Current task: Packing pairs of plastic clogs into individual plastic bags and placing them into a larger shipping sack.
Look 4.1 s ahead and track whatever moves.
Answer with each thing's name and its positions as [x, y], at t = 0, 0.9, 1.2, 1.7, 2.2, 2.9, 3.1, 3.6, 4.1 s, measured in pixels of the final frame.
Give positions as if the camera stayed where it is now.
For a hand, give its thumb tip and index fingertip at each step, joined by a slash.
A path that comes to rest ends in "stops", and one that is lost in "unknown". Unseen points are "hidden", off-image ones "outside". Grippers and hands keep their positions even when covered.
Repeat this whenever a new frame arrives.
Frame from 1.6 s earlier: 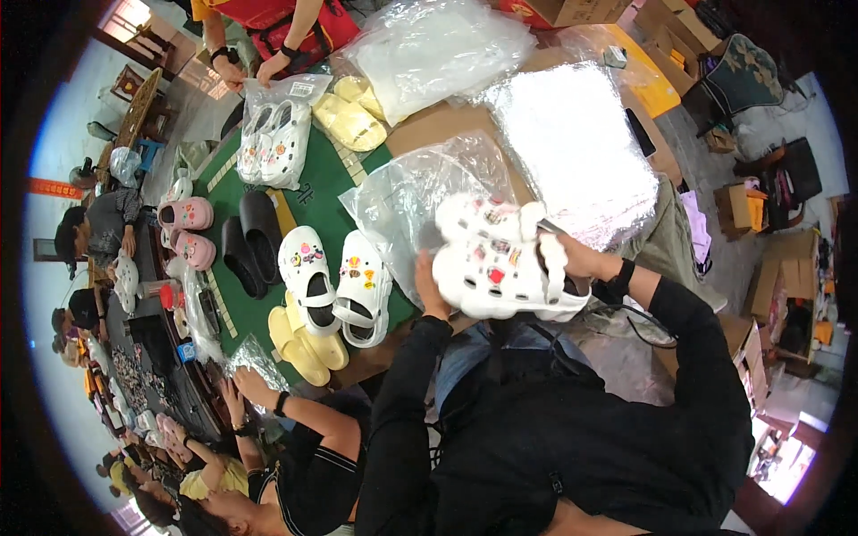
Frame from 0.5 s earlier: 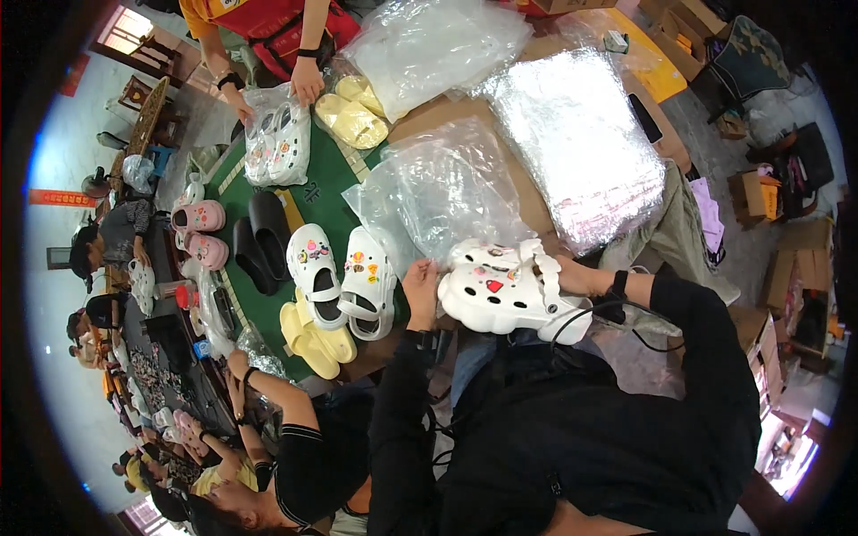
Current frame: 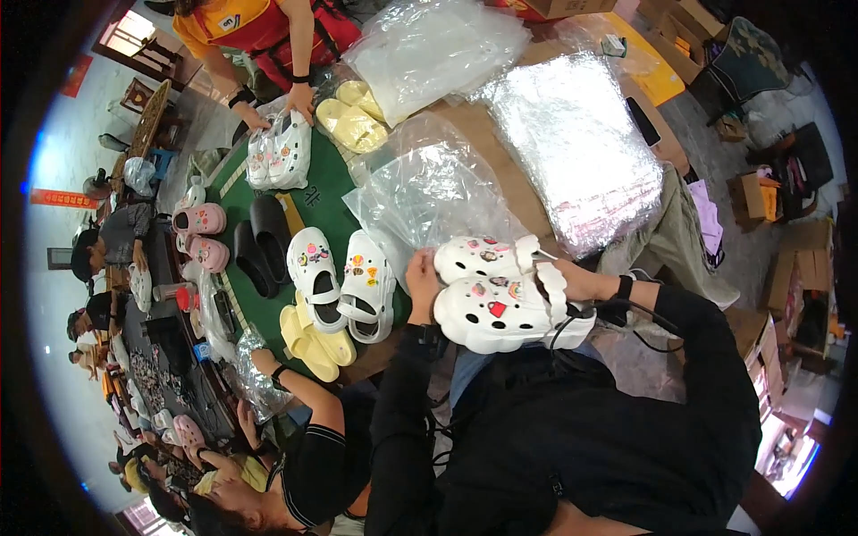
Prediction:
white clogs with scalloped straps and charms: [507, 295] [490, 265] [488, 248] [475, 263] [458, 251] [457, 267] [458, 267] [455, 267] [420, 223]
clear plastic shoe bag: [429, 201] [408, 206] [400, 213] [419, 213] [408, 211] [418, 210] [417, 209] [418, 215] [438, 235]
left hand: [425, 255]/[426, 255] [425, 269]/[426, 258] [460, 281]/[463, 264] [459, 292]/[479, 272] [433, 282]/[402, 271] [424, 294]/[403, 281] [426, 294]/[406, 281] [411, 283]/[416, 271] [363, 269]/[369, 258]
right hand: [537, 286]/[522, 280] [511, 268]/[501, 255] [517, 260]/[508, 241] [503, 282]/[496, 270] [481, 277]/[484, 272] [503, 228]/[493, 210] [498, 225]/[496, 218] [506, 233]/[501, 236] [474, 153]/[483, 169]

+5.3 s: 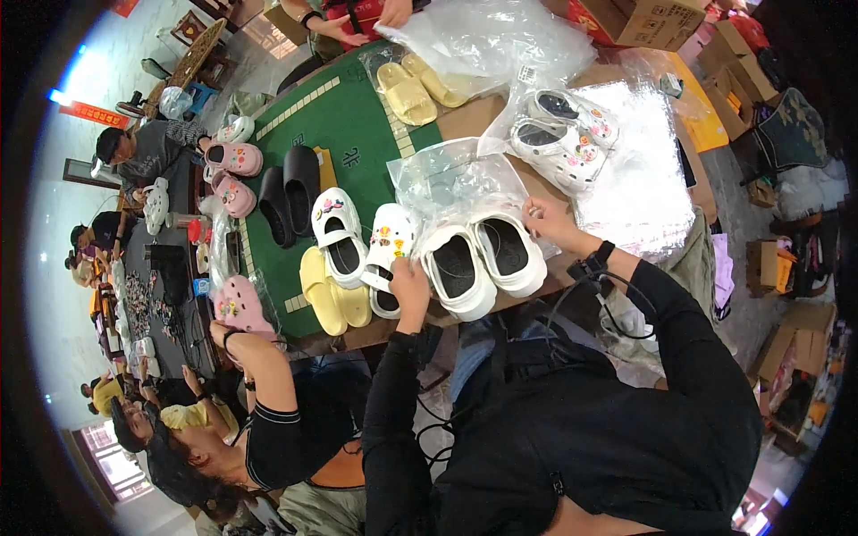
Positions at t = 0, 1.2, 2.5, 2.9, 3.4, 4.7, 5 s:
white clogs with scalloped straps and charms: [480, 257] [473, 192] [475, 239] [465, 267] [486, 252] [718, 330] [692, 335]
clear plastic shoe bag: [466, 214] [482, 214] [472, 248] [458, 260] [480, 254] [712, 336] [688, 342]
bagged pair of white clogs: [560, 134] [560, 134] [470, 157] [502, 176] [509, 187] [667, 324] [645, 338]
large green woven sack: [664, 308] [664, 308] [664, 308] [664, 308] [664, 308] [675, 323] [668, 321]
left hand: [420, 259]/[417, 263] [364, 239]/[364, 235] [421, 205]/[428, 192] [443, 212]/[452, 201] [408, 235]/[414, 225] [569, 344]/[569, 344] [572, 338]/[568, 334]
right hand: [528, 214]/[527, 216] [545, 225]/[542, 222] [530, 203]/[486, 205] [493, 223]/[448, 244] [553, 195]/[543, 184] [686, 356]/[690, 350] [675, 373]/[679, 367]

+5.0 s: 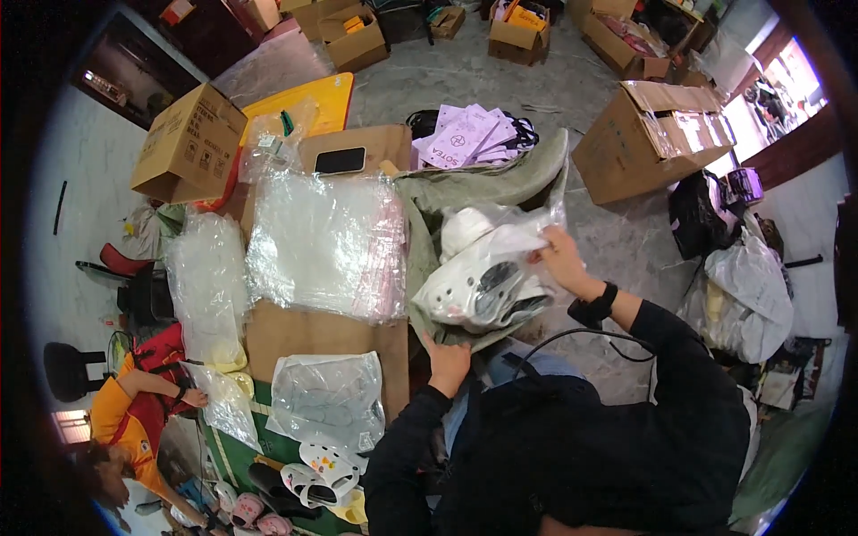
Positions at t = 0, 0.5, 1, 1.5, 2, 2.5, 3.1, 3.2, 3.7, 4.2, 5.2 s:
white clogs with scalloped straps and charms: [480, 244] [484, 246] [483, 262] [483, 262] [483, 262] hidden hidden hidden hidden hidden hidden
bagged pair of white clogs: [480, 285] [446, 270] [457, 273] [458, 299] hidden hidden hidden hidden hidden hidden hidden
white clogs with plain straps and charms: [322, 476] [322, 476] [322, 476] [322, 476] [322, 476] [322, 476] [322, 476] [322, 476] [325, 476] [344, 458] [304, 404]
large green woven sack: [485, 234] [481, 237] [476, 246] [472, 253] [461, 232] [458, 266] [412, 277] stops
left hand: [463, 349]/[460, 348] [459, 335]/[456, 339] [450, 346]/[449, 347] [456, 354]/[454, 352] [444, 328]/[441, 330] [461, 334]/[456, 321] [390, 442]/[380, 436] [376, 448]/[367, 442] [329, 478]/[321, 476] [352, 474]/[351, 482] [332, 446]/[334, 446]
right hand: [540, 249]/[534, 242] [484, 287]/[478, 280] [479, 327]/[475, 320] [408, 179]/[407, 178] [397, 143]/[395, 139] [397, 154]/[398, 145] [353, 161]/[351, 142] [323, 187]/[315, 175] [340, 440]/[334, 434] [375, 464]/[336, 436] [316, 375]/[291, 367]

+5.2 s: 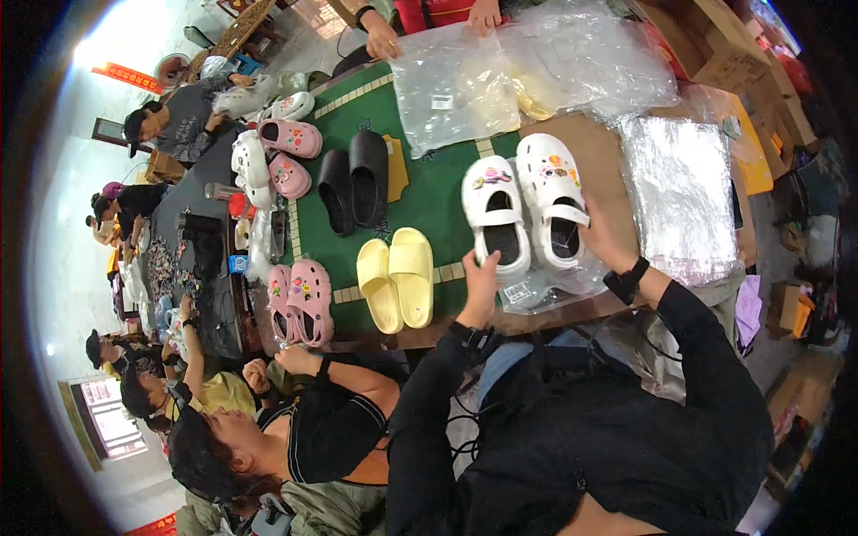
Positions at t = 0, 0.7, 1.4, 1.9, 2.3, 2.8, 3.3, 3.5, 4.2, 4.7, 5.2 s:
white clogs with plain straps and charms: [526, 208] [551, 217] [566, 197] [561, 275] [566, 311] [565, 318] [554, 309] [558, 299] [543, 279] [542, 263] [545, 263]
clear plastic shoe bag: [550, 275] [550, 275] [515, 231] [522, 187] [551, 197] [544, 207] [473, 200] [478, 217] [451, 229] stops
left hand: [491, 256]/[477, 252] [526, 314]/[525, 298] [518, 301]/[523, 282] [506, 263]/[507, 247] [510, 254]/[509, 229] [514, 282]/[507, 237] [487, 279]/[474, 243] [489, 287]/[498, 257] [489, 300]/[499, 274] [497, 289]/[494, 278] [509, 275]/[500, 266]
right hand: [576, 223]/[575, 191] [589, 258]/[594, 248] [583, 210]/[582, 185] [599, 286]/[588, 275] [595, 317]/[581, 302] [598, 326]/[586, 307] [585, 318]/[569, 302] [580, 302]/[565, 288] [566, 283]/[555, 266] [563, 271]/[554, 248] [564, 288]/[552, 264]

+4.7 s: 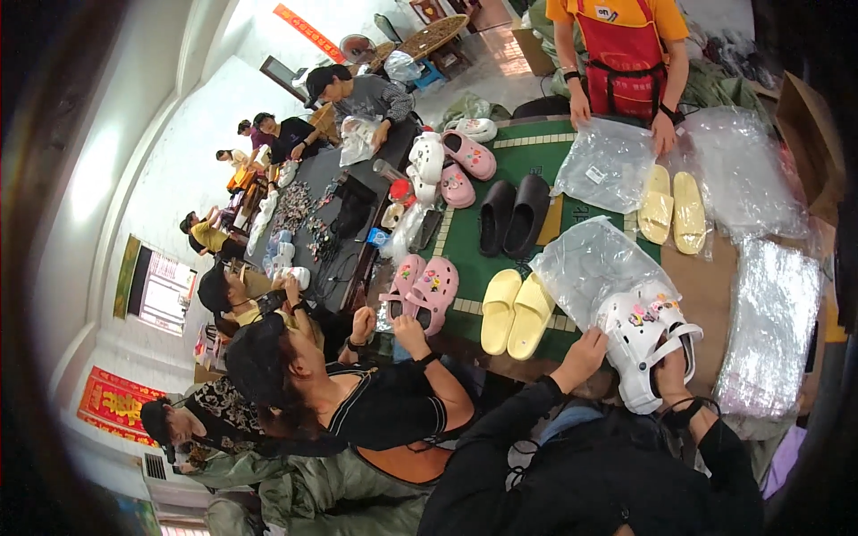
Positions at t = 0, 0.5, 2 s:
clear plastic shoe bag: [597, 271] [595, 275] [567, 280]
left hand: [603, 347]/[605, 336] [616, 340]/[612, 329] [633, 304]/[629, 301]
right hand: [659, 355]/[661, 332] [653, 371]/[653, 346] [642, 369]/[632, 360]

